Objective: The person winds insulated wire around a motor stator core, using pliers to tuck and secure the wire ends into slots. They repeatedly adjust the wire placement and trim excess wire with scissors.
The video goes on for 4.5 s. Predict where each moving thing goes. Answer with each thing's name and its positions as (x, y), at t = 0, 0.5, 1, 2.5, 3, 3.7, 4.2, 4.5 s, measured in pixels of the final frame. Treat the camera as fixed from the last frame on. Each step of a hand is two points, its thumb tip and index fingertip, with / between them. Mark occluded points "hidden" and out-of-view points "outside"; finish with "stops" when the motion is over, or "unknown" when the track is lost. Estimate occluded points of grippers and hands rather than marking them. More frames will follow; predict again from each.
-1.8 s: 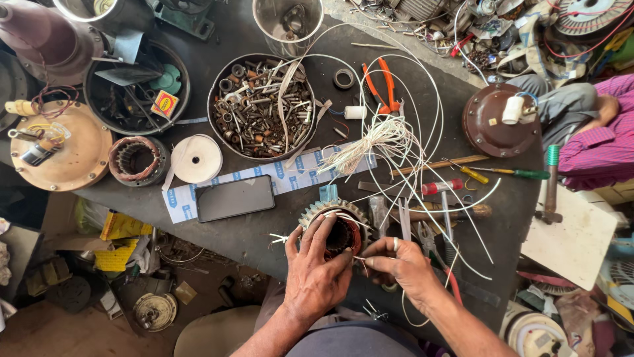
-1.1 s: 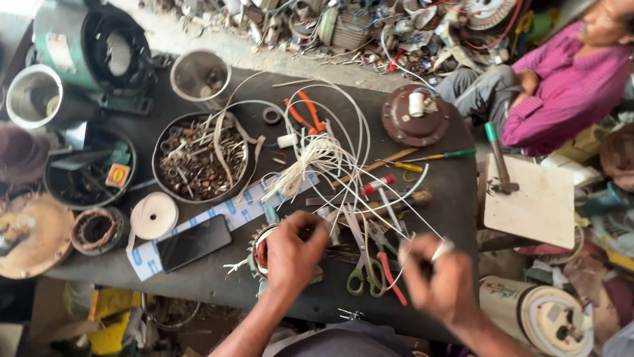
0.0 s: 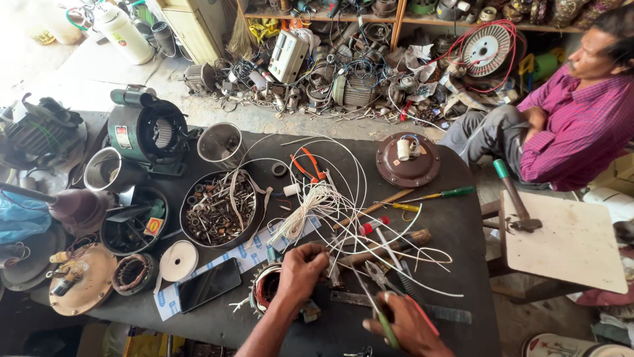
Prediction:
finned motor stator with copper windings: (275, 290) hidden hidden (284, 295) (287, 268) (302, 264) (301, 267) (282, 296)
green-handled scissors: (376, 309) hidden hidden (361, 299) stops
long white insulating sleeve: (381, 248) hidden hidden (403, 267) stops
short white sleeve piece: hidden hidden hidden hidden hidden hidden (314, 315) outside
left hand: (326, 255)/(329, 254) (309, 233)/(311, 231) (304, 254)/(308, 254) (286, 342)/(303, 260) (289, 300)/(304, 222) (308, 271)/(319, 211) (306, 278)/(316, 216) (280, 335)/(299, 262)

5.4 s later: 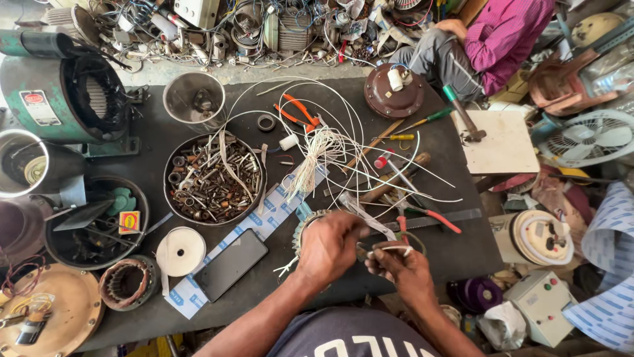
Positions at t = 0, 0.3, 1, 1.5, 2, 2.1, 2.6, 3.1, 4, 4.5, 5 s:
short white sleeve piece: (388, 249) (381, 237) (382, 226) (380, 226) (372, 231) (372, 234) (360, 245) (352, 249) (349, 259) stops
left hand: (358, 230)/(356, 226) (354, 250)/(352, 242) (353, 248)/(349, 244) (354, 247)/(349, 244) (344, 253)/(346, 229) (339, 260)/(341, 240) (336, 260)/(336, 251) (331, 266)/(331, 250) (319, 258)/(312, 250) (316, 259)/(312, 247) (323, 277)/(323, 248)
right hand: (381, 252)/(378, 248) (377, 240)/(373, 240) (372, 234)/(369, 235) (370, 236)/(369, 236) (359, 246)/(358, 244) (357, 248)/(356, 245) (350, 252)/(347, 246) (346, 256)/(344, 244) (342, 263)/(340, 256) stops

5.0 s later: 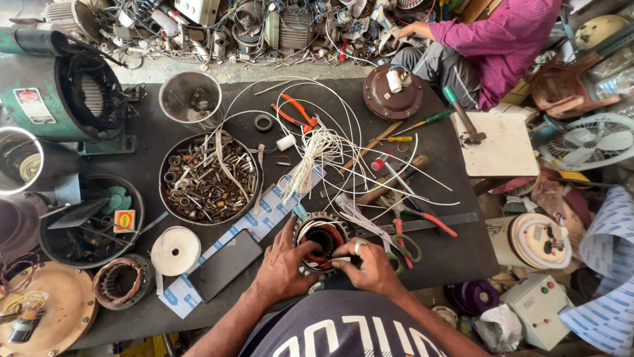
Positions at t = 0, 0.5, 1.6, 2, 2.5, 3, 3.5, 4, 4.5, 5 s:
left hand: (318, 279)/(318, 249) (322, 282)/(321, 253) (323, 282)/(322, 255) (323, 282)/(321, 255) (325, 283)/(322, 255) (326, 285)/(323, 254) (340, 261)/(340, 250) (332, 258)/(329, 255) (329, 263)/(333, 256) (340, 258)/(337, 254)
right hand: (336, 264)/(337, 254) (335, 268)/(335, 260) (336, 272)/(336, 262) (329, 266)/(337, 260) (333, 264)/(335, 258) (358, 261)/(359, 255) (352, 259)/(354, 253) (344, 258)/(348, 257) (354, 257)/(358, 255) (355, 238)/(358, 233)

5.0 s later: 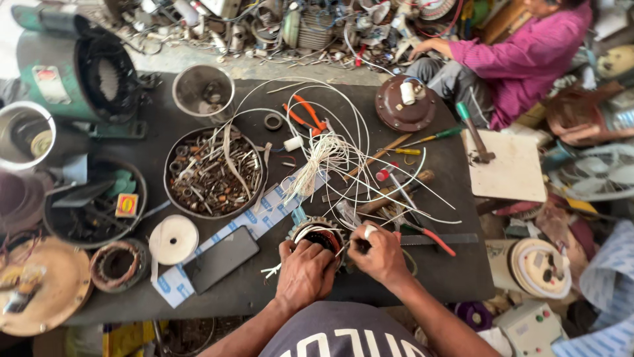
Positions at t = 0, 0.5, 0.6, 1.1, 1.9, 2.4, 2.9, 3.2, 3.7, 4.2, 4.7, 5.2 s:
green-handled scissors: (376, 238) (376, 238) (376, 238) (376, 238) (365, 257) (363, 270) (371, 259) (377, 252) (386, 241) (388, 238) (408, 258) (408, 258)
long white insulating sleeve: (411, 206) (411, 206) (411, 206) (411, 206) (411, 206) (411, 206) (392, 195) (421, 181) (391, 195) (390, 199) (406, 195) (406, 195)
short white sleeve piece: hidden hidden hidden hidden hidden hidden hidden hidden hidden (352, 199) (350, 254) (358, 222)
left hand: (335, 265)/(332, 261) (339, 264)/(335, 255) (339, 258)/(336, 253) (337, 245)/(332, 256) (364, 236)/(358, 235) (398, 227)/(391, 224) (431, 233)/(431, 232) (444, 218)/(452, 209) (372, 206)/(368, 205) (348, 206)/(344, 203) (352, 265)/(345, 260) (343, 249)/(334, 245)
right hand: (352, 247)/(356, 241) (347, 234)/(346, 225) (348, 229)/(347, 219) (335, 236)/(334, 232) (380, 275)/(389, 260) (370, 284)/(376, 276) (442, 319)/(445, 311) (436, 308)/(438, 303) (387, 261)/(379, 257) (396, 271)/(403, 252) (370, 272)/(358, 254) (358, 224)/(358, 220)

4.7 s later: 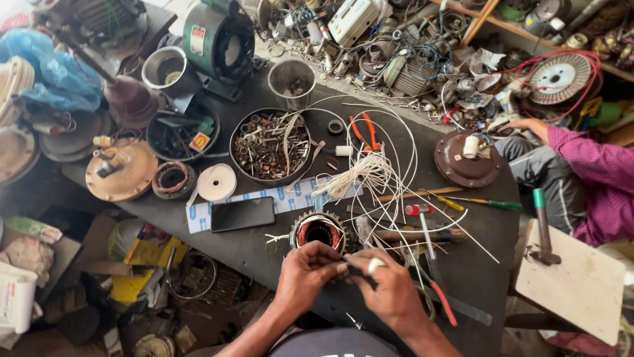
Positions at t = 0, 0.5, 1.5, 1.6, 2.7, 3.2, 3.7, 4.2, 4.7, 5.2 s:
short white sleeve piece: (346, 257) (370, 242) (364, 244) (364, 244) (363, 242) (359, 248) (360, 245) (354, 248) (347, 252) (341, 253)
left hand: (343, 267)/(338, 261) (342, 250)/(336, 243) (341, 258)/(342, 252) (341, 257)/(341, 252) (342, 257)/(343, 253) (339, 259)/(338, 250) (334, 259)/(333, 255) (335, 259)/(333, 254) (331, 260)/(331, 242) (312, 279)/(271, 234)
right hand: (356, 281)/(352, 258) (369, 243)/(371, 240) (361, 248)/(363, 246) (358, 253)/(359, 249) (363, 246)/(365, 245) (353, 253)/(354, 252) (355, 250)/(353, 245) (349, 248)/(354, 256) (347, 255)/(346, 256) (363, 250)/(359, 217)

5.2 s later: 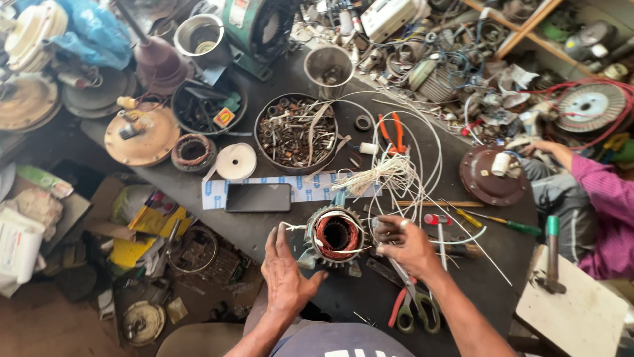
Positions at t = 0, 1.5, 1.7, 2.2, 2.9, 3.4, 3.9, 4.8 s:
left hand: (322, 273)/(287, 222) (337, 223)/(350, 219) (337, 223)/(350, 219) (334, 257)/(339, 252) (345, 255)/(340, 247) (345, 248)/(343, 243) (340, 245)/(343, 241) (344, 249)/(351, 236)
right hand: (375, 251)/(375, 218) (364, 253)/(366, 249) (355, 258)/(360, 255) (355, 258)/(357, 254) (346, 251)/(345, 248) (350, 250)/(348, 248) (348, 244)/(344, 248) (353, 249)/(348, 253)

